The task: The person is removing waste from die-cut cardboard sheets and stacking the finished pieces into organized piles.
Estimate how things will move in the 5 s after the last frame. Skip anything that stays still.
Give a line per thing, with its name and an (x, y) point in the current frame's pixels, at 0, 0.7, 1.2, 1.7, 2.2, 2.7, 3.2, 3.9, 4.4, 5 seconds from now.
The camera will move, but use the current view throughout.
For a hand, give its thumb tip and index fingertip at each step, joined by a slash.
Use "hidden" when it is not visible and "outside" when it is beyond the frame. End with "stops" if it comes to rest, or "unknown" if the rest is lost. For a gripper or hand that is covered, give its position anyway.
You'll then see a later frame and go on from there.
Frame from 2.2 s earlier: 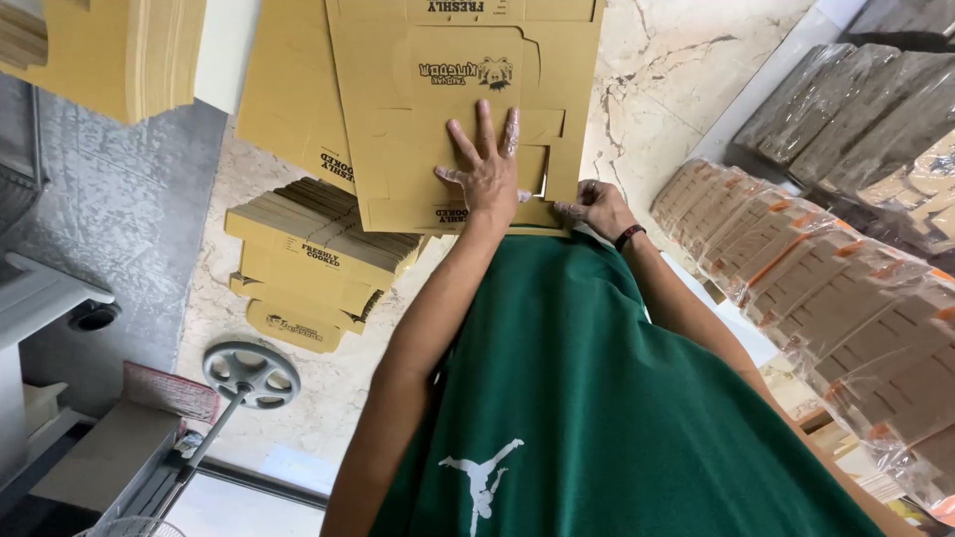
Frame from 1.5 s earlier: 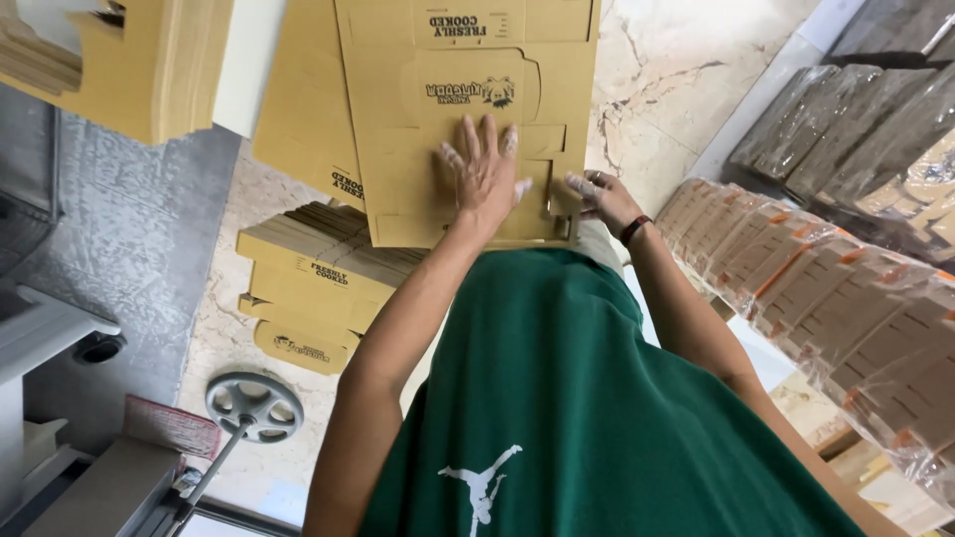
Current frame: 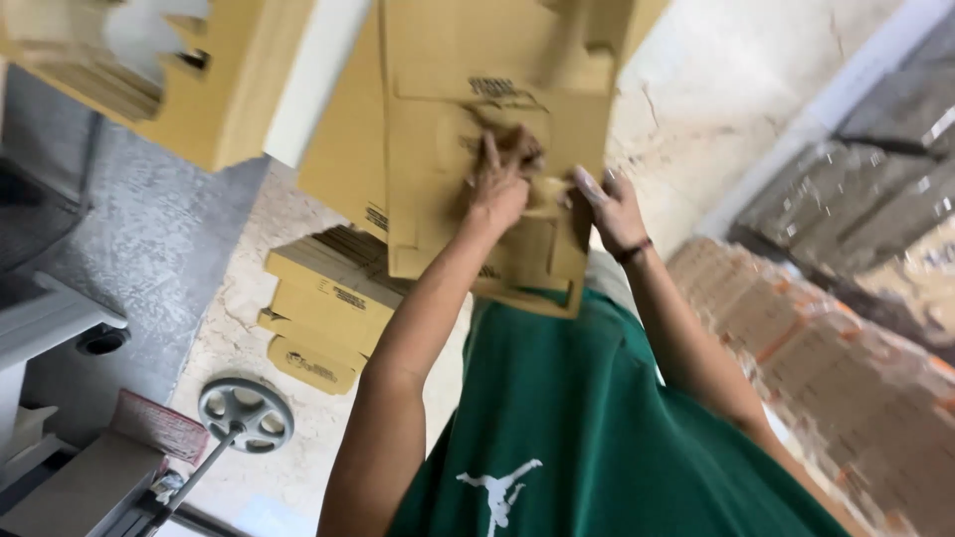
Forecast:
die-cut cardboard sheet with waste frame: (500, 104) (547, 113) (570, 90) (438, 118) (465, 124) (468, 108) (470, 91) (479, 73) (474, 88) (485, 65)
left hand: (517, 190)/(525, 177) (460, 39)/(432, 23) (448, 97)/(452, 90) (491, 223)/(482, 203) (607, 182)/(599, 170) (648, 26)/outside (636, 25)/outside outside outside outside
right hand: (576, 164)/(571, 172) (565, 260)/(572, 259) (681, 229)/(679, 214) outside outside outside outside outside outside outside

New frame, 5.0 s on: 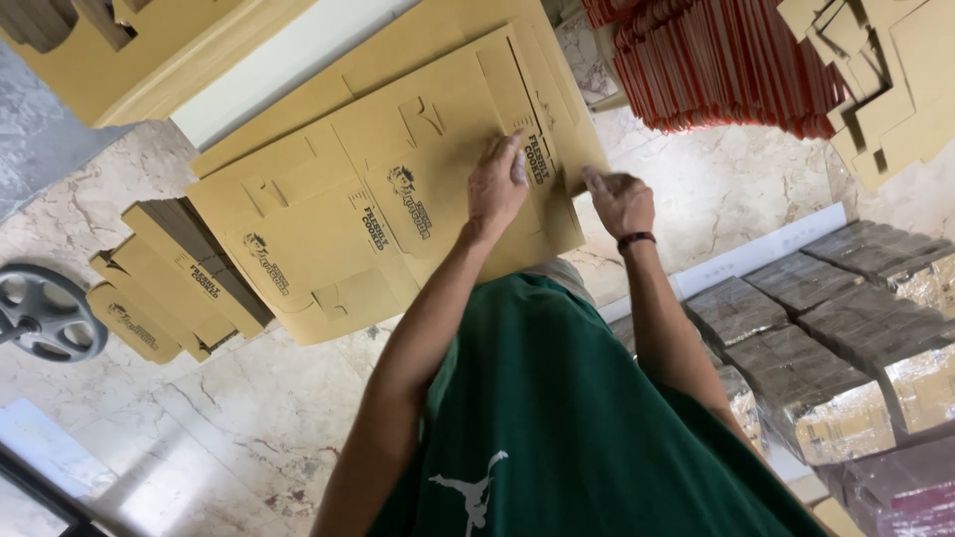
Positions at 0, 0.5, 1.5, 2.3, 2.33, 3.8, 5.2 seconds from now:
die-cut cardboard sheet with waste frame: (385, 186) (380, 188) (413, 210) (381, 203) (380, 201) (394, 210) (385, 222)
left hand: (519, 157)/(525, 133) (535, 194)/(507, 119) (470, 222)/(521, 181) (436, 199)/(493, 187) (438, 201)/(492, 186) (412, 219)/(449, 178) (537, 258)/(526, 190)
right hand: (584, 171)/(594, 186) (553, 208)/(589, 221) (506, 245)/(505, 240) (475, 218)/(490, 236) (475, 218)/(491, 236) (484, 246)/(495, 232) (552, 183)/(575, 157)

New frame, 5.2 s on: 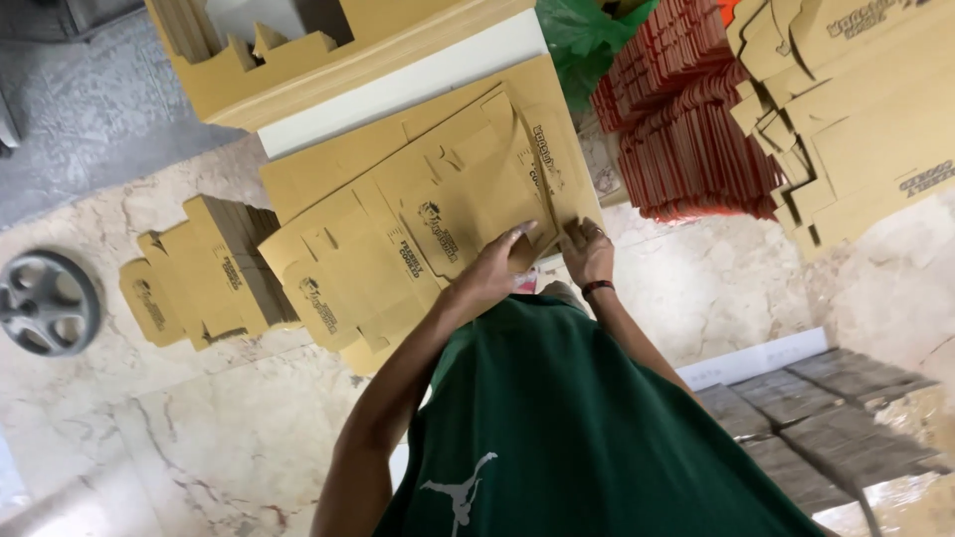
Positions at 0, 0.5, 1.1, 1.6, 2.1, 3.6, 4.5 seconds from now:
die-cut cardboard sheet with waste frame: (418, 224) (386, 245) (359, 252) (366, 258) (300, 273) (350, 242) (388, 241)
printed cardboard box blank: hidden (465, 197) (580, 212) (551, 200) (170, 292) (192, 274) (192, 274)
left hand: (537, 275)/(535, 220) (499, 299)/(497, 242) (517, 274)/(509, 212) (457, 265)/(453, 232) (119, 376)/(94, 362) (349, 363)/(344, 354) (433, 278)/(384, 246)
right hand: (556, 236)/(578, 220) (548, 220)/(549, 211) (616, 226)/(634, 219) (571, 293)/(582, 280) (224, 334)/(250, 336) (447, 292)/(453, 303) (439, 293)/(458, 321)

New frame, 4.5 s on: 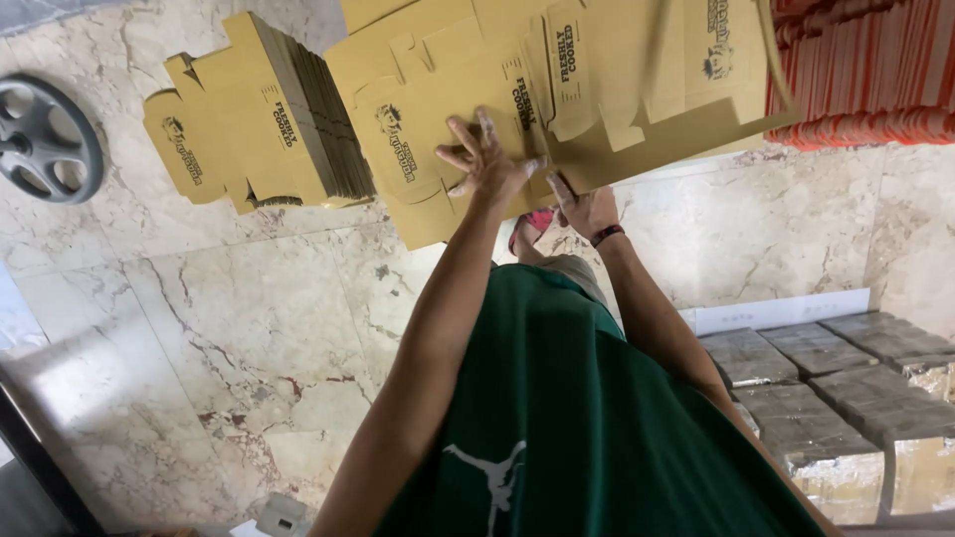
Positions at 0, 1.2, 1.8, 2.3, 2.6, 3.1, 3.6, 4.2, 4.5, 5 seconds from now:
die-cut cardboard sheet with waste frame: (545, 90) (513, 45) (515, 40) (506, 79) (502, 84) (493, 88) (496, 84) (549, 46) (571, 61) (618, 7)
left hand: (533, 165)/(480, 113) (524, 169)/(501, 92) (477, 164)/(512, 99) (459, 185)/(509, 135) (457, 192)/(507, 139) (441, 166)/(503, 153) (445, 148)/(470, 124) (409, 183)/(377, 198) (396, 194)/(378, 192) (324, 62)/(297, 36)
right hand: (543, 182)/(556, 220) (537, 173)/(529, 210) (540, 171)/(534, 199) (504, 202)/(498, 217) (475, 202)/(482, 214) (469, 191)/(474, 193) (473, 207)/(484, 204) (741, 64)/(766, 60) (750, 49)/(769, 54) outside

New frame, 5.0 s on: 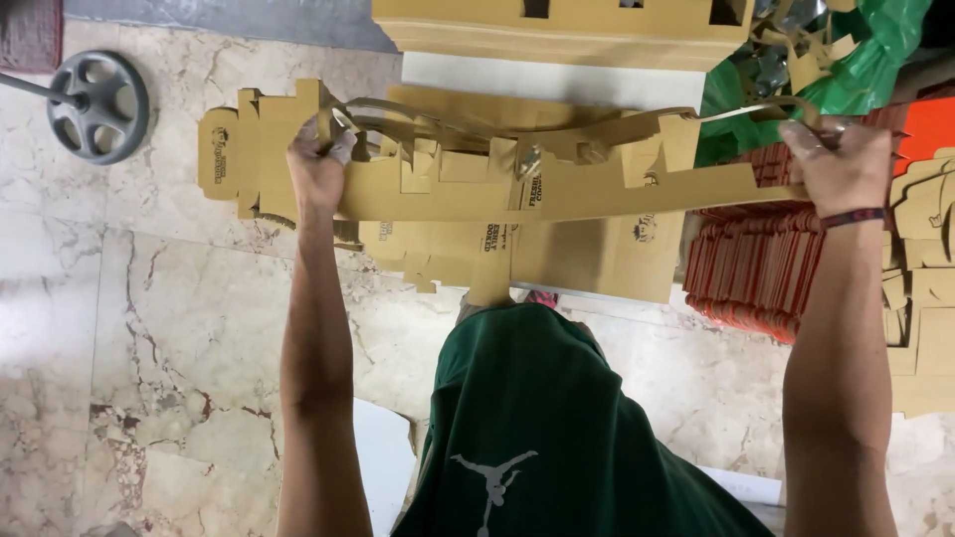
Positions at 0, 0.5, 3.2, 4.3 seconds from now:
die-cut cardboard sheet with waste frame: (545, 172) (562, 225) (604, 229) outside
left hand: (351, 136)/(339, 115) (379, 182)/(374, 178) (374, 145)/(371, 130) outside
right hand: (789, 129)/(794, 128) (797, 207)/(798, 230) (929, 255)/(921, 224) outside

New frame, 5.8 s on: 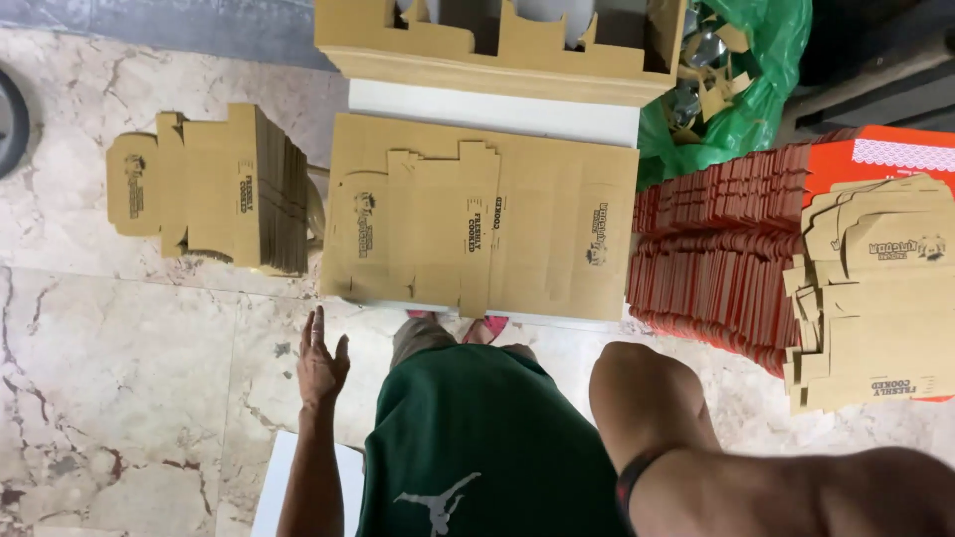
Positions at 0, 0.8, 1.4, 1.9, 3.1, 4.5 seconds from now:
printed cardboard box blank: (418, 224) (418, 224) (418, 224) (423, 231) (400, 240) (418, 243)
left hand: (350, 337)/(324, 303) (274, 331)/(252, 293) (312, 295)/(302, 265) (368, 245)/(349, 208) (336, 254)/(316, 211) (424, 220)/(445, 183)
right hand: (568, 369)/(558, 331) outside (340, 400)/(376, 352) (464, 286)/(487, 259) (443, 244)/(473, 222) (449, 307)/(480, 300)

